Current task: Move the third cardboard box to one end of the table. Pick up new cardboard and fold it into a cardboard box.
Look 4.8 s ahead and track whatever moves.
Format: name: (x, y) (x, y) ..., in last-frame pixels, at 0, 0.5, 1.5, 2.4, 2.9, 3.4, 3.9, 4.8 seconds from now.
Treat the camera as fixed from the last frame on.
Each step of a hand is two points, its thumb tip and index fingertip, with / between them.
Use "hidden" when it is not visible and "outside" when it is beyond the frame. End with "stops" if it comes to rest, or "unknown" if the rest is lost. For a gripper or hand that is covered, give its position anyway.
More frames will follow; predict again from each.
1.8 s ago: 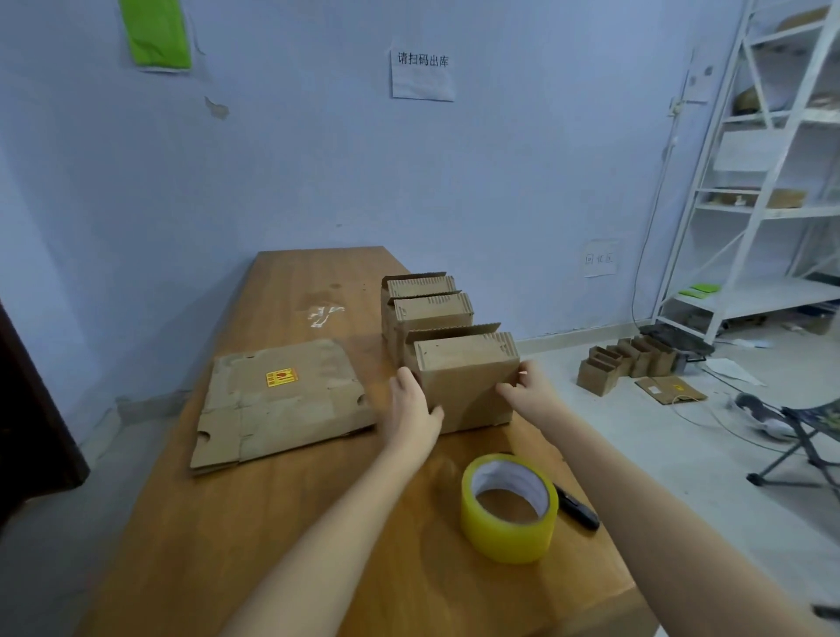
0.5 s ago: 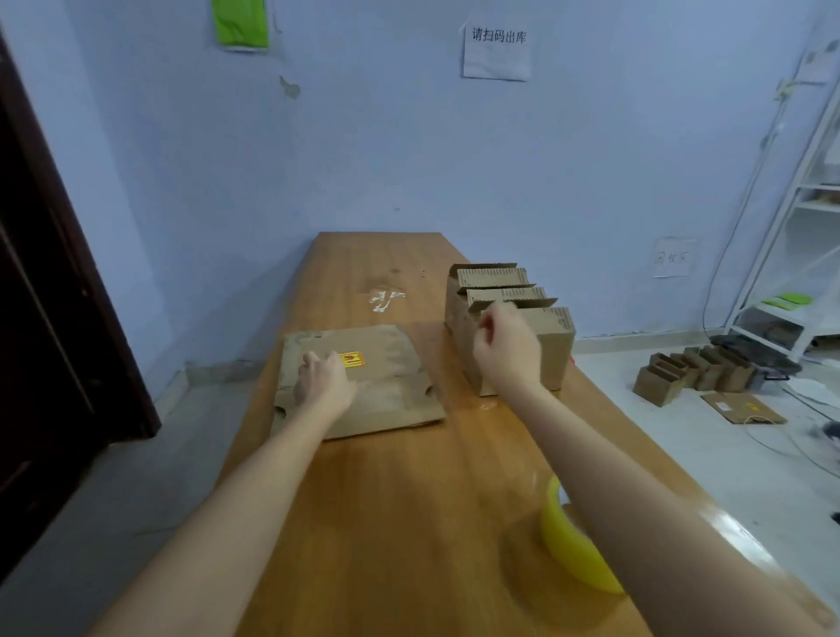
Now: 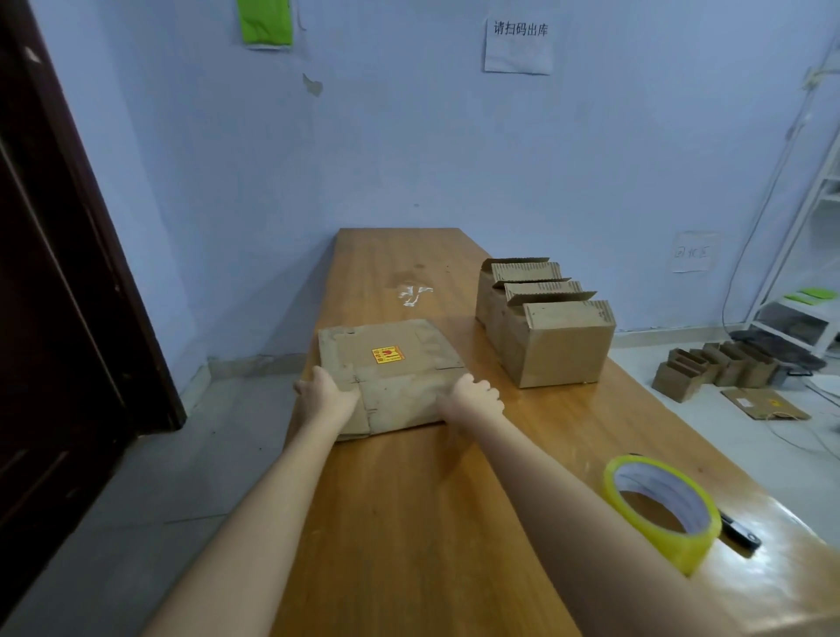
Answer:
cardboard box with yellow sticker: (391, 376) (385, 384) (420, 426) (444, 415) (437, 433) (490, 468) (491, 483) (512, 510)
left hand: (357, 388)/(326, 380) (380, 382)/(355, 387) (326, 366)/(271, 368) (363, 342)/(336, 336) (340, 362)/(323, 334) (381, 416)/(351, 366) (348, 344)/(353, 343) (373, 437)/(400, 374)
right hand: (447, 394)/(471, 380) (461, 378)/(505, 387) (520, 382)/(540, 339) (505, 365)/(544, 329) (504, 391)/(521, 323) (601, 346)/(534, 364) (600, 299)/(558, 324) (622, 391)/(541, 378)

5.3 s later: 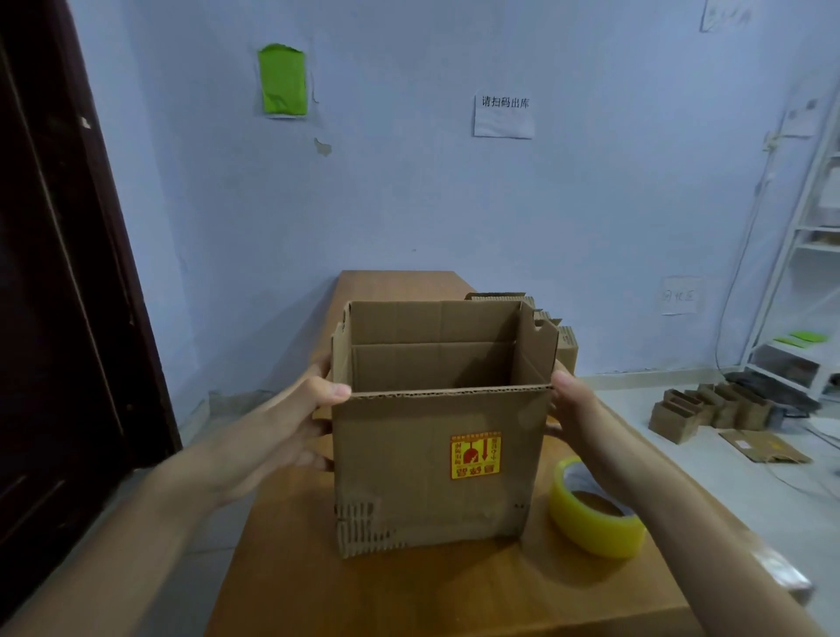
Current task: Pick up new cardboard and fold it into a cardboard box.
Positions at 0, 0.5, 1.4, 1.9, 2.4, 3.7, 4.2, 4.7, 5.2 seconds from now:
cardboard box with yellow sticker: (431, 428) (432, 425) (425, 426) (422, 427) (415, 422) (422, 436) (426, 439) (423, 377) (417, 418)

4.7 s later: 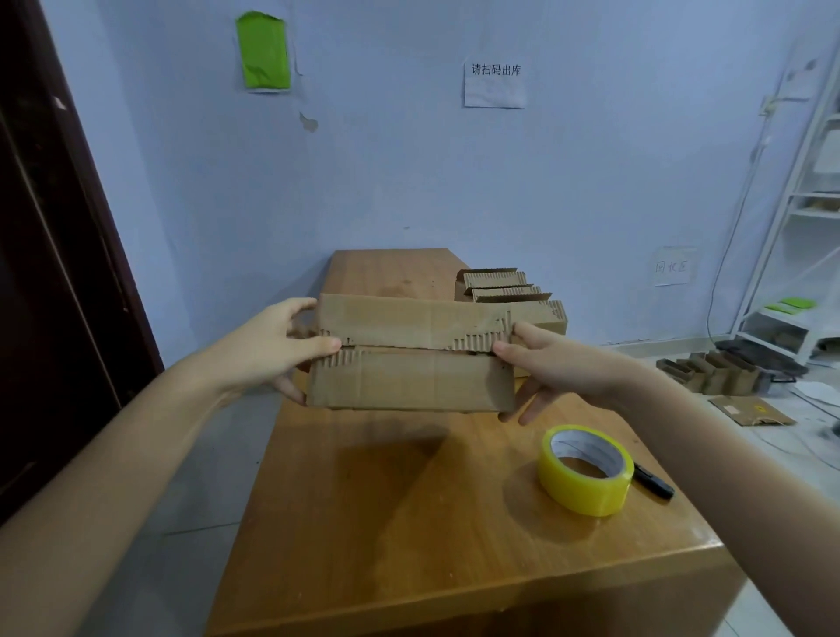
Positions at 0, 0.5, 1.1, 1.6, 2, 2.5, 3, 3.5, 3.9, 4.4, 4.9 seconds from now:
cardboard box with yellow sticker: (413, 355) (409, 394) (412, 417) (431, 427) (424, 412) (424, 429) (421, 432) (421, 425) (424, 431) (440, 450) (441, 453)
left hand: (345, 339)/(329, 299) (347, 432)/(334, 362) (340, 488)/(328, 417) (326, 465)/(332, 434) (315, 355)/(332, 348) (338, 352)/(335, 347) (358, 431)/(347, 350) (346, 387)/(358, 392) (345, 386)/(338, 339) (362, 401)/(379, 382) (367, 387)/(377, 381)
right hand: (489, 342)/(481, 344) (485, 370)/(491, 385) (480, 492)/(467, 403) (509, 509)/(481, 425) (521, 334)/(496, 328) (494, 350)/(510, 370) (484, 404)/(482, 373) (504, 401)/(485, 412) (493, 396)/(508, 333) (512, 389)/(497, 384) (558, 421)/(558, 378)

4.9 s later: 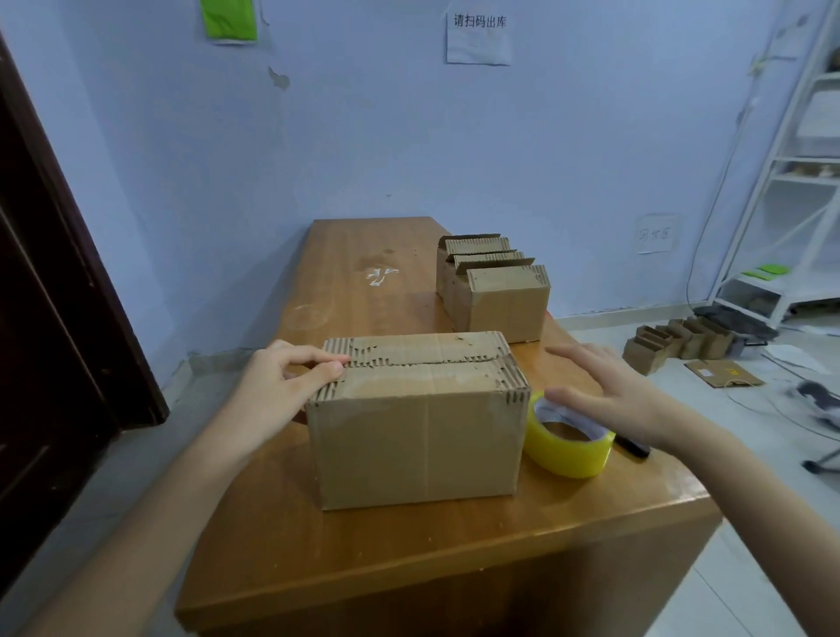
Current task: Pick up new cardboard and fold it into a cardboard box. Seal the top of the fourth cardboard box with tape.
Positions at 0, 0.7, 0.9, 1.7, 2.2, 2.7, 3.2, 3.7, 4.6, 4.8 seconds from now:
yellow tape roll: (570, 433) (556, 286) (430, 275) (377, 314) (368, 310) (382, 311) (379, 319) stops
left hand: (340, 356)/(351, 350) (351, 366)/(359, 370) (352, 362)/(361, 367) (334, 304)/(340, 298) (322, 321)/(304, 312) (296, 306)/(272, 309) (279, 331)/(253, 329) (321, 382)/(323, 393) (362, 346)/(323, 322) (327, 369)/(337, 348)
right hand: (539, 385)/(539, 343) (574, 296)/(552, 232) (449, 271)/(432, 234) (401, 306)/(387, 293) (382, 331)/(401, 309) (389, 309)/(407, 308) (397, 319)/(415, 316) (399, 323)/(418, 315) (406, 326)/(412, 316) (407, 326)/(414, 319)

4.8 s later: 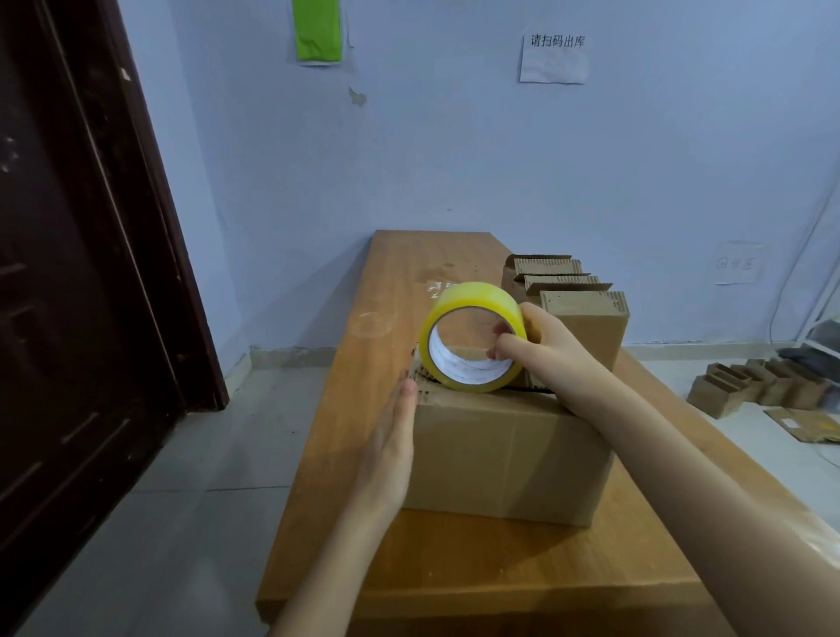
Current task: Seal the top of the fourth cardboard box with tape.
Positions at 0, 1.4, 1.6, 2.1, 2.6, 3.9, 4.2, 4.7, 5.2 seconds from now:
cardboard box with yellow sticker: (504, 447) (511, 438) (510, 438) (509, 435) (507, 437) (492, 437) stops
yellow tape roll: (472, 338) (577, 344) (569, 341) (557, 339) (590, 340) (637, 338) (629, 342) (681, 397) (657, 443)
left hand: (415, 383)/(418, 361) (465, 399)/(440, 343) (462, 397)/(443, 340) (509, 388)/(479, 337) (520, 405)/(485, 341) (508, 414)/(476, 336) (510, 413)/(475, 341) (487, 409)/(471, 334) (500, 403)/(476, 348)
right hand: (493, 346)/(495, 339) (598, 333)/(605, 313) (591, 339)/(589, 329) (583, 335)/(590, 344) (606, 337)/(605, 340) (662, 324)/(660, 334) (653, 328)/(653, 335) (714, 387)/(707, 385) (693, 434)/(688, 427)

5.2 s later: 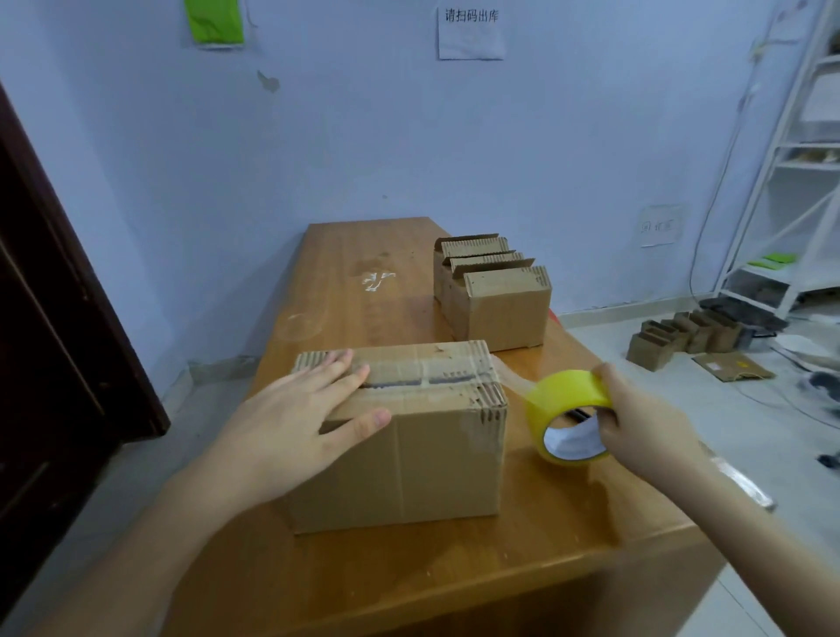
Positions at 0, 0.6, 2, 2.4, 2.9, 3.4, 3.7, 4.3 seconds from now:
yellow tape roll: (572, 416) (542, 425) (549, 425) stops
black utility knife: (579, 415) (579, 415) (579, 415) (596, 417) (611, 345) (544, 364) (545, 375) (559, 393)
left hand: (393, 405)/(382, 344) (481, 417)/(467, 340) (481, 404)/(466, 324) (486, 412)/(469, 351) (502, 416)/(481, 335) (484, 415)/(484, 334) (479, 426)/(483, 334) (471, 441)/(480, 332)
right hand: (608, 401)/(604, 394) (542, 413)/(527, 347) (488, 343)/(476, 346) (590, 400)/(601, 411) (598, 353)/(591, 352) (529, 364)/(510, 377) (523, 373)/(527, 413) (533, 388)/(548, 428)

